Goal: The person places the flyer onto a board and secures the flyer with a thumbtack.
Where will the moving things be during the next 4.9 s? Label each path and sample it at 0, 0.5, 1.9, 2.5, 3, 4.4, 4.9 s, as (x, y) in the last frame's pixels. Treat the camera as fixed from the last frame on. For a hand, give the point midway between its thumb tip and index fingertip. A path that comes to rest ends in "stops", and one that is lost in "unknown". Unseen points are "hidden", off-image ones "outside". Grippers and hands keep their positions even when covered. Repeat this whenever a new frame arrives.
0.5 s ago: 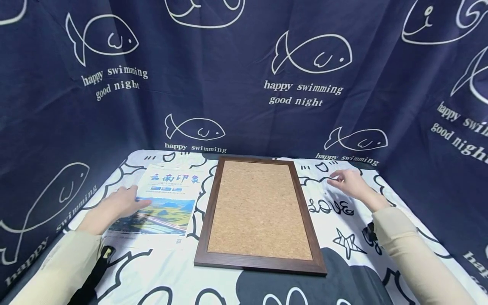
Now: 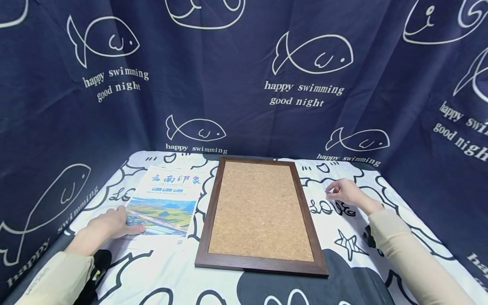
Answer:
landscape flyer: (164, 205) (162, 205) (159, 203) (160, 187) (178, 178) (240, 188) (249, 195)
left hand: (135, 222) (132, 223) (129, 209) (131, 200) (148, 190) (214, 196) (225, 202)

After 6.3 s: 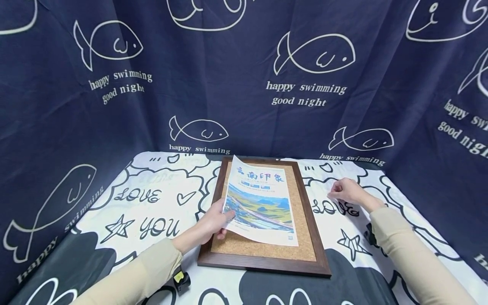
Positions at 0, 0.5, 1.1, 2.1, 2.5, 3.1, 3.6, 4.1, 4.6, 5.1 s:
small thumbtack: hidden hidden hidden hidden hidden hidden (327, 187) (321, 182) (304, 177) (277, 162)
left hand: (237, 207) (232, 211) (234, 211) (247, 216) unknown
right hand: (337, 196) (334, 197) (335, 195) (336, 197) (337, 196) (339, 194) (335, 187) (326, 185) (310, 179) (285, 169)

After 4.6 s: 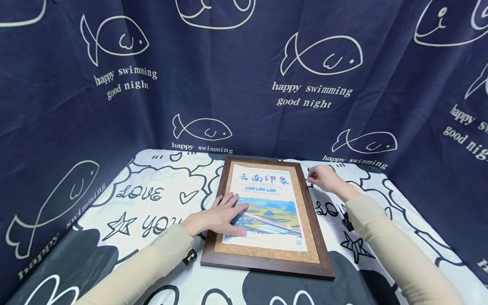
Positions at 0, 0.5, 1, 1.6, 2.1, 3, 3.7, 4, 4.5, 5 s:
small thumbtack: (307, 179) (281, 163) (286, 178) (286, 179) (285, 180) (284, 179) (282, 179) (279, 179) (265, 171) (261, 169)
right hand: (313, 180) (289, 170) (293, 179) (292, 182) (291, 180) (291, 179) (288, 179) (285, 179) (271, 173) (264, 171)

